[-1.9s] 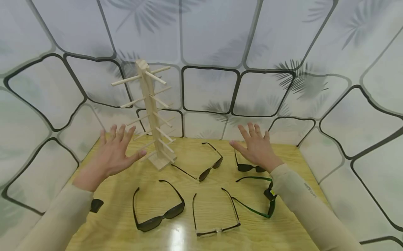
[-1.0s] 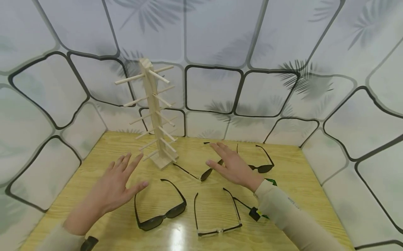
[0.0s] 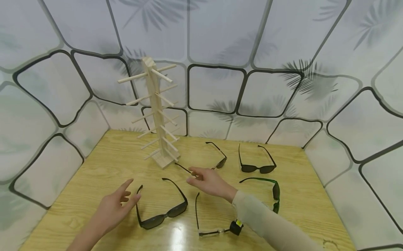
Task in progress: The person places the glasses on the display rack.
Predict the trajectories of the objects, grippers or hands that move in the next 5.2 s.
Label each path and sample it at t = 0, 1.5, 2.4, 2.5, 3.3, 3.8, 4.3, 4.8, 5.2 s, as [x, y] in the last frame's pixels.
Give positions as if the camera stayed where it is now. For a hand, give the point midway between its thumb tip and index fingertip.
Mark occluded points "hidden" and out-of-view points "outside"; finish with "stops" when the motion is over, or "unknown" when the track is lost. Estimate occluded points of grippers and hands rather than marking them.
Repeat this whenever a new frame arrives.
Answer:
black thick-framed sunglasses: [166, 215] [165, 215] [169, 209] [169, 207] [177, 194] [182, 186] [184, 172] [183, 164] [182, 160]
left hand: [137, 187] [136, 198] [140, 194] [141, 192] [147, 178] [151, 169] [153, 160] [152, 154] [152, 152]
right hand: [187, 173] [179, 192] [183, 185] [184, 183] [191, 171] [195, 163] [195, 151] [194, 144] [193, 142]

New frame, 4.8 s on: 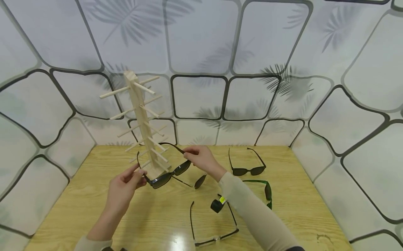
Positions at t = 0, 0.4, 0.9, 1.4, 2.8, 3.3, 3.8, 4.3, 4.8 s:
black thick-framed sunglasses: [173, 173] [172, 169] [170, 165] [168, 161] stops
left hand: [141, 166] [141, 163] [139, 160] [139, 159] [137, 160] [137, 160] [137, 161] [141, 172] [157, 184]
right hand: [183, 152] [181, 149] [179, 147] [177, 143] [173, 142] [173, 142] [174, 142] [186, 145] [200, 154]

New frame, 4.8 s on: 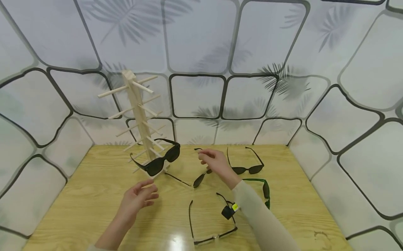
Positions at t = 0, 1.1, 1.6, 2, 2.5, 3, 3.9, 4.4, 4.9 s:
thin-framed clear eyeglasses: [216, 236] [216, 236] [216, 236] [216, 236] [216, 236] [216, 236] [215, 222] [213, 211] [208, 196]
left hand: [155, 184] [189, 215] [194, 221] [196, 224] [197, 227] [197, 225] [194, 214] [192, 201] [185, 187]
right hand: [198, 153] [226, 183] [234, 201] [234, 209] [233, 215] [230, 217] [229, 201] [227, 189] [222, 175]

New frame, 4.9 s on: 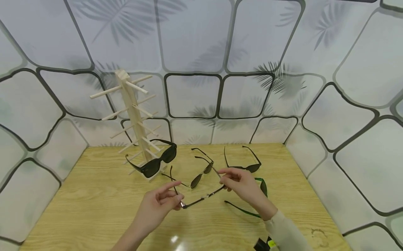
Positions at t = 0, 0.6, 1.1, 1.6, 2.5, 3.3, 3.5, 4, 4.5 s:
thin-framed clear eyeglasses: [205, 197] [197, 184] [191, 177] [181, 168] [167, 161] [161, 153] [160, 153] [160, 151] [159, 150]
left hand: [183, 188] [173, 177] [165, 172] [154, 164] [144, 157] [137, 153] [135, 152] stops
right hand: [219, 176] [211, 162] [204, 155] [194, 146] [182, 139] [172, 135] [171, 134] [170, 132] [169, 131]

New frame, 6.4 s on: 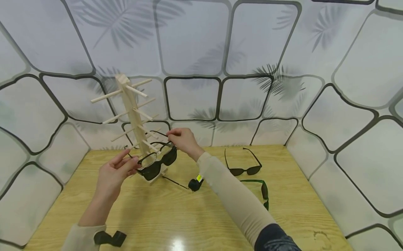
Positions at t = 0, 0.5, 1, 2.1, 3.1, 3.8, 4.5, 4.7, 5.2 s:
metal-framed aviator sunglasses: [188, 188] [188, 188] [188, 188] [188, 188] [188, 188] [188, 188] [203, 174] [204, 173] [206, 171]
left hand: [134, 151] [134, 152] [130, 152] [149, 181] [181, 188] [186, 187] [188, 186] [188, 185] [192, 185]
right hand: [168, 135] [168, 136] [170, 132] [197, 140] [207, 153] [208, 158] [208, 159] [208, 157] [206, 154]

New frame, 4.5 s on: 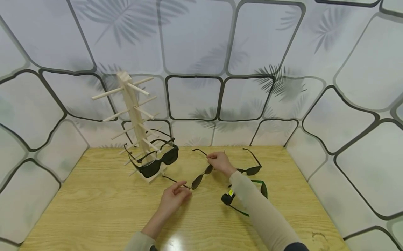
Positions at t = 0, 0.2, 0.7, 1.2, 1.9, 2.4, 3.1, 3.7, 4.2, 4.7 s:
metal-framed aviator sunglasses: [203, 174] [204, 173] [213, 173] [225, 178] hidden hidden [200, 156] [196, 146] [186, 143] [179, 140]
left hand: [188, 185] [188, 185] [192, 184] [194, 183] [194, 177] [188, 172] [182, 166] [170, 160] [159, 155] [152, 151]
right hand: [208, 158] [208, 156] [206, 154] [207, 149] [209, 140] [209, 133] [206, 127] [197, 122] [190, 120] [185, 118]

